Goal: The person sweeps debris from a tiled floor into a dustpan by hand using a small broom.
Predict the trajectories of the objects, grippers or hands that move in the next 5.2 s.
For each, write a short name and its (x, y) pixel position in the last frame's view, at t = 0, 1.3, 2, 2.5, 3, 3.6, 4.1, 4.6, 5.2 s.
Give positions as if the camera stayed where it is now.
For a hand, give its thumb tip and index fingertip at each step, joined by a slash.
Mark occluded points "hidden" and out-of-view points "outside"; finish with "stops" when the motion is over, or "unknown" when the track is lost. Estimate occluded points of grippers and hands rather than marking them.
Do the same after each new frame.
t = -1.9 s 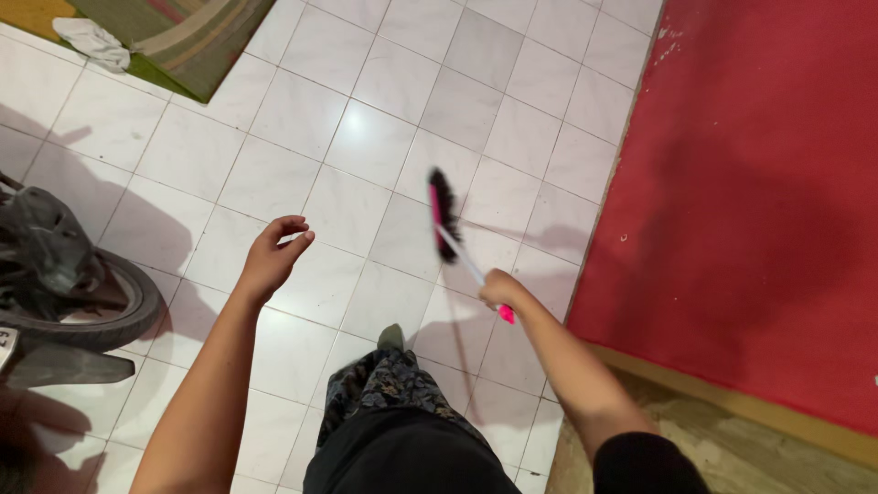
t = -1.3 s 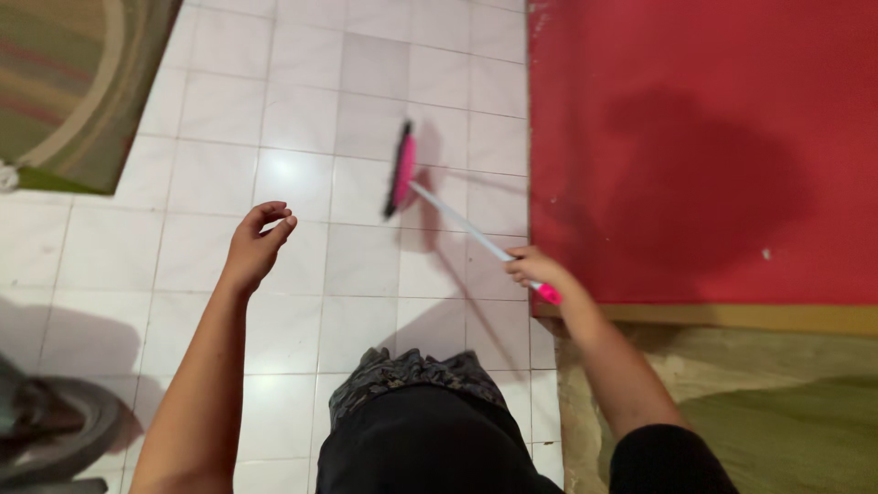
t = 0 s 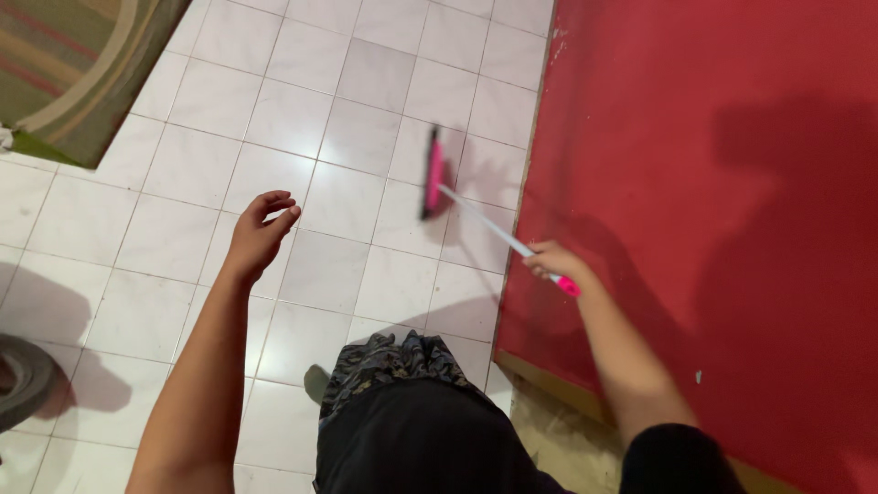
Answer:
pink broom with black bristles and gray handle: (475, 214) (420, 212) (209, 274) (205, 297) (135, 272) (313, 234) (166, 199) (326, 152) (181, 180)
left hand: (296, 209)/(286, 195) (172, 313)/(160, 301) (7, 409)/(6, 396) outside outside (4, 296)/(7, 283) outside (10, 135)/(14, 126) outside
right hand: (526, 262)/(520, 259) (457, 248)/(458, 244) (285, 285)/(286, 270) (252, 312)/(259, 312) (224, 284)/(229, 269) (326, 271)/(335, 271) (243, 225)/(243, 218) (365, 189)/(370, 191) (224, 216)/(234, 220)

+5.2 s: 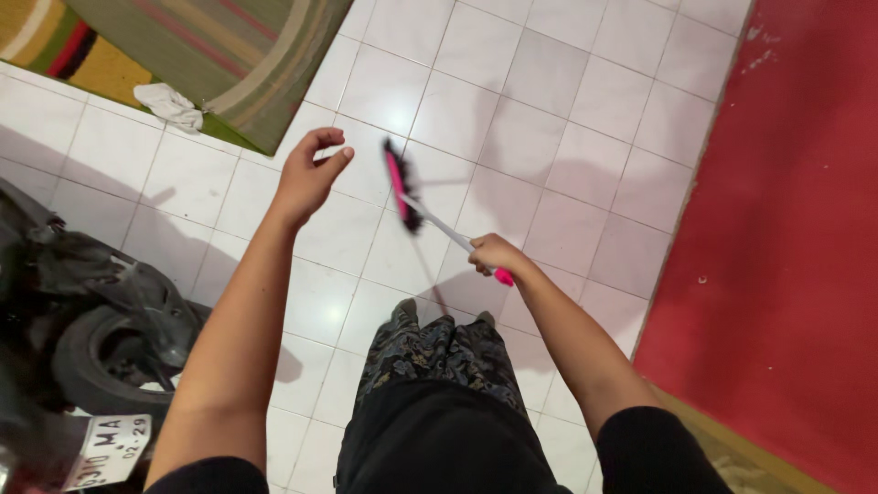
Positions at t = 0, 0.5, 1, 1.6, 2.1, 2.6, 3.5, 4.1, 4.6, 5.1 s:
pink broom with black bristles and gray handle: (431, 218) (506, 191) (419, 234) (533, 269) (567, 327) (587, 330) (597, 345) (678, 405) (583, 299) (625, 221)
left hand: (349, 151)/(341, 136) (310, 125)/(305, 109) (287, 141)/(283, 122) (421, 125)/(423, 103) (499, 185)/(500, 165) (620, 268)/(616, 247) (652, 315)/(644, 291) (666, 311)/(658, 289) (622, 230)/(611, 213) (573, 130)/(562, 116)
right hand: (473, 259)/(474, 261) (537, 243)/(537, 243) (453, 274)/(453, 269) (559, 349)/(554, 335) (544, 362)/(544, 364) (596, 420)/(593, 397) (585, 396)/(580, 388) (664, 457)/(662, 455) (571, 353)/(568, 351) (638, 294)/(630, 278)

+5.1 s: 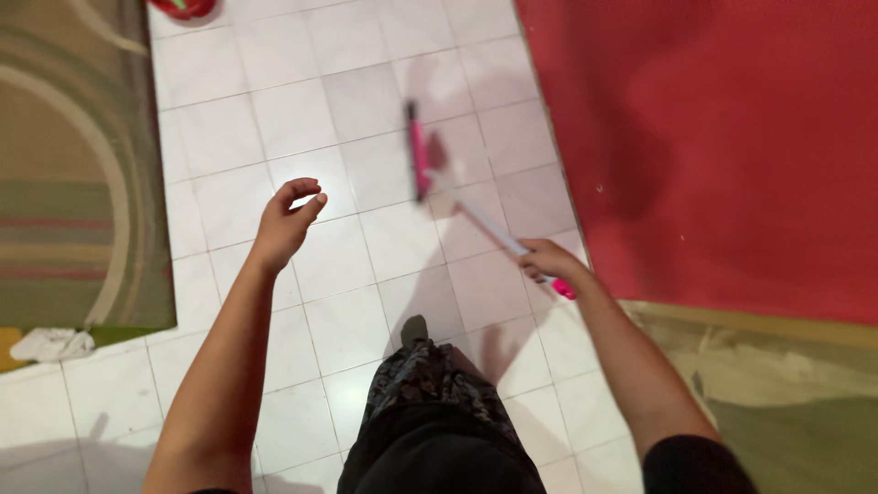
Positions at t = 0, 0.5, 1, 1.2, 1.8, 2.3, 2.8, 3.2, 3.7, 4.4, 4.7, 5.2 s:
pink broom with black bristles and gray handle: (469, 209) (400, 244) (364, 224) (465, 201) (468, 197) (501, 140) (546, 160) (371, 146) (345, 83) (234, 102) (362, 92) (450, 179)
left hand: (324, 197)/(317, 185) (229, 246)/(224, 238) (229, 212)/(226, 200) (258, 190)/(254, 176) (350, 115)/(342, 106) (392, 63)/(383, 58) (360, 41)/(354, 37) (258, 44)/(254, 43) (154, 65)/(153, 65) (121, 59)/(123, 58) (212, 5)/(216, 2) (352, 18)/(355, 15)
right hand: (517, 263)/(508, 251) (431, 276)/(432, 275) (447, 258)/(437, 251) (519, 247)/(514, 247) (489, 240)/(488, 210) (551, 192)/(543, 186) (546, 207)/(551, 208) (402, 187)/(404, 191) (400, 122)/(396, 126) (314, 128)/(308, 128) (421, 154)/(417, 153) (442, 221)/(444, 228)

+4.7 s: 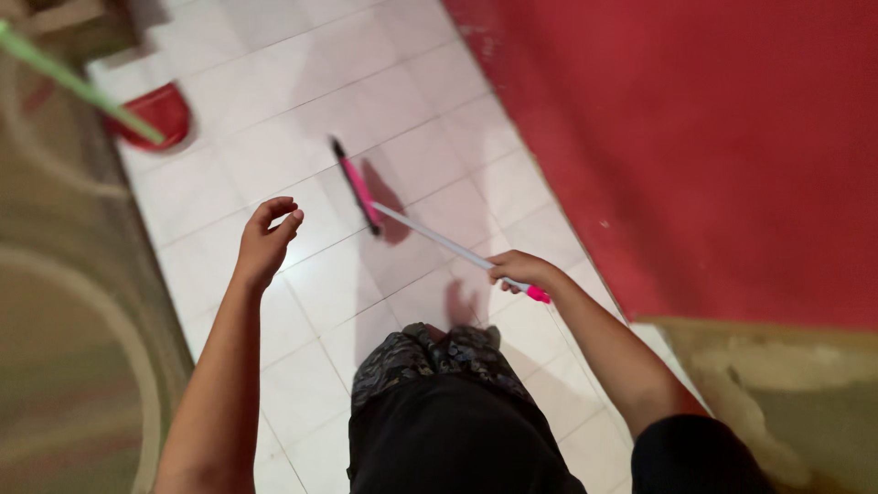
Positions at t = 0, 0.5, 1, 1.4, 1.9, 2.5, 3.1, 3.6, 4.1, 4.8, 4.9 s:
pink broom with black bristles and gray handle: (418, 228) (500, 273) (568, 294) (651, 377) (588, 318) (653, 369) (552, 199) (591, 234) (466, 196) (578, 160) (577, 166)
left hand: (299, 213)/(291, 201) (423, 187)/(416, 176) (543, 209)/(537, 195) (566, 256)/(557, 240) (568, 283)/(555, 265) (590, 239)/(580, 225) (521, 147)/(510, 138) (504, 124)/(494, 116) (452, 109)/(443, 105) (476, 73)/(464, 66) (470, 75)/(457, 71)
right hand: (492, 275)/(482, 271) (505, 315)/(508, 320) (590, 367)/(583, 358) (635, 414)/(634, 421) (603, 380)/(599, 375) (643, 401)/(647, 413) (559, 255)/(557, 254) (586, 280)/(587, 286) (497, 242)/(495, 244) (604, 208)/(604, 212) (595, 207)/(597, 209)

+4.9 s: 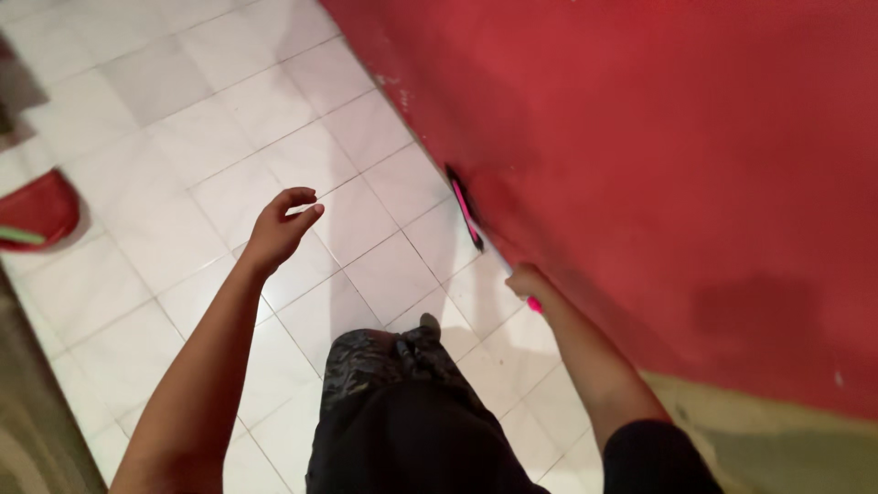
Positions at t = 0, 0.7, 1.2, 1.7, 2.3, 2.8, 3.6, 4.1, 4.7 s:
pink broom with black bristles and gray handle: (487, 242) (390, 212) (453, 198) (349, 221) (405, 223) (373, 194) (300, 196) (312, 140) (223, 195)
left hand: (320, 208)/(312, 196) (292, 220)/(276, 213) (289, 244)/(273, 237) (257, 249)/(238, 244) (255, 261)/(237, 255) (269, 211)/(253, 204) (165, 168)/(157, 168) (97, 185)/(91, 185) (78, 244)/(70, 246)
right hand: (509, 285)/(512, 284) (460, 232)/(451, 231) (483, 232)/(479, 229) (420, 223)/(410, 223) (433, 246)/(436, 245) (443, 213)/(429, 208) (357, 211)/(356, 214) (370, 152)/(368, 156) (292, 188)/(290, 193)

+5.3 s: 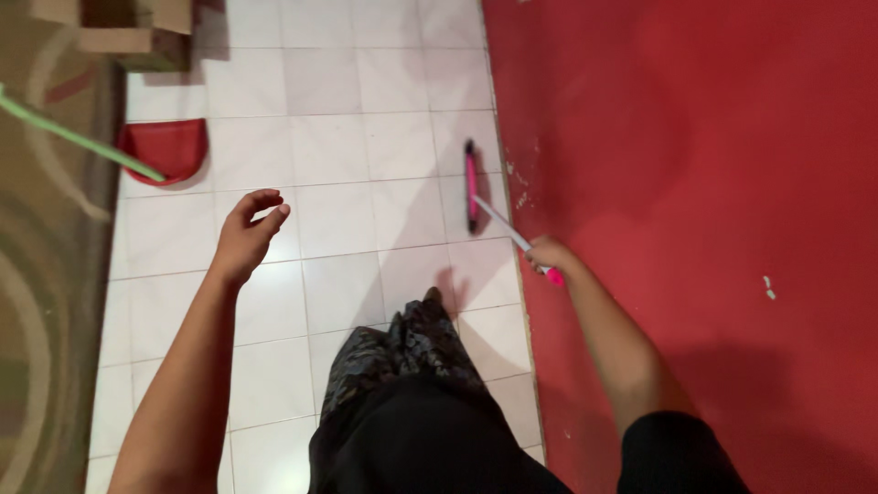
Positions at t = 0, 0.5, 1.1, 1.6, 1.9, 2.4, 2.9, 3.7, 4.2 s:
pink broom with black bristles and gray handle: (497, 217) (433, 201) (499, 158) (438, 175) (425, 142) (526, 154) (341, 109) (436, 117) (395, 64)
left hand: (286, 207)/(277, 195) (352, 152)/(340, 144) (354, 117)/(343, 110) (343, 129)/(330, 123) (343, 115)/(329, 110) (345, 90)/(336, 86) (254, 55)/(245, 56) (264, 12)/(260, 14) outside
right hand: (524, 256)/(523, 260) (462, 246)/(461, 243) (535, 193)/(534, 196) (467, 208)/(465, 210) (487, 181)/(478, 174) (540, 193)/(540, 192) (386, 143)/(385, 144) (445, 151)/(446, 155) (454, 115)/(447, 112)

